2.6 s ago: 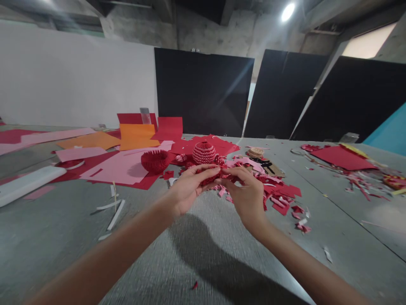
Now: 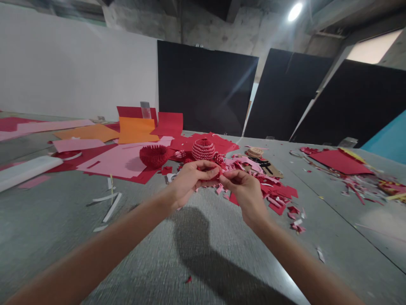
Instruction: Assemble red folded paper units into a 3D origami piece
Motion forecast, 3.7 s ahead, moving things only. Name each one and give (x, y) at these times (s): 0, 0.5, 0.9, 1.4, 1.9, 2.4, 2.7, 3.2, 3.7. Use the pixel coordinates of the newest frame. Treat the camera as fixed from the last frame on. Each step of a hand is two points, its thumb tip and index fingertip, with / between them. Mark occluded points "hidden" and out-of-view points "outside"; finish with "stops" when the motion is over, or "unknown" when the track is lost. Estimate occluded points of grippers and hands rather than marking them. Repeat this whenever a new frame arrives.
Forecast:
partly assembled red origami piece: (211, 175) (203, 172) (204, 171) (205, 176) (207, 171) (205, 175) stops
small red folded paper unit: hidden hidden hidden (233, 162) (226, 159) (240, 171) hidden hidden hidden
left hand: (220, 172)/(220, 170) (210, 166)/(210, 163) (211, 164)/(213, 161) (218, 171)/(218, 168) (220, 171)/(217, 167) (218, 170)/(214, 169) (218, 172)/(216, 171) (219, 177)/(216, 173) (216, 171)/(214, 168)
right hand: (221, 174)/(224, 177) (241, 190)/(242, 187) (241, 193)/(242, 194) (235, 160)/(235, 164) (229, 160)/(226, 161) (240, 173)/(238, 171) (247, 190)/(240, 191) (242, 182)/(239, 183) (242, 178)/(243, 181)

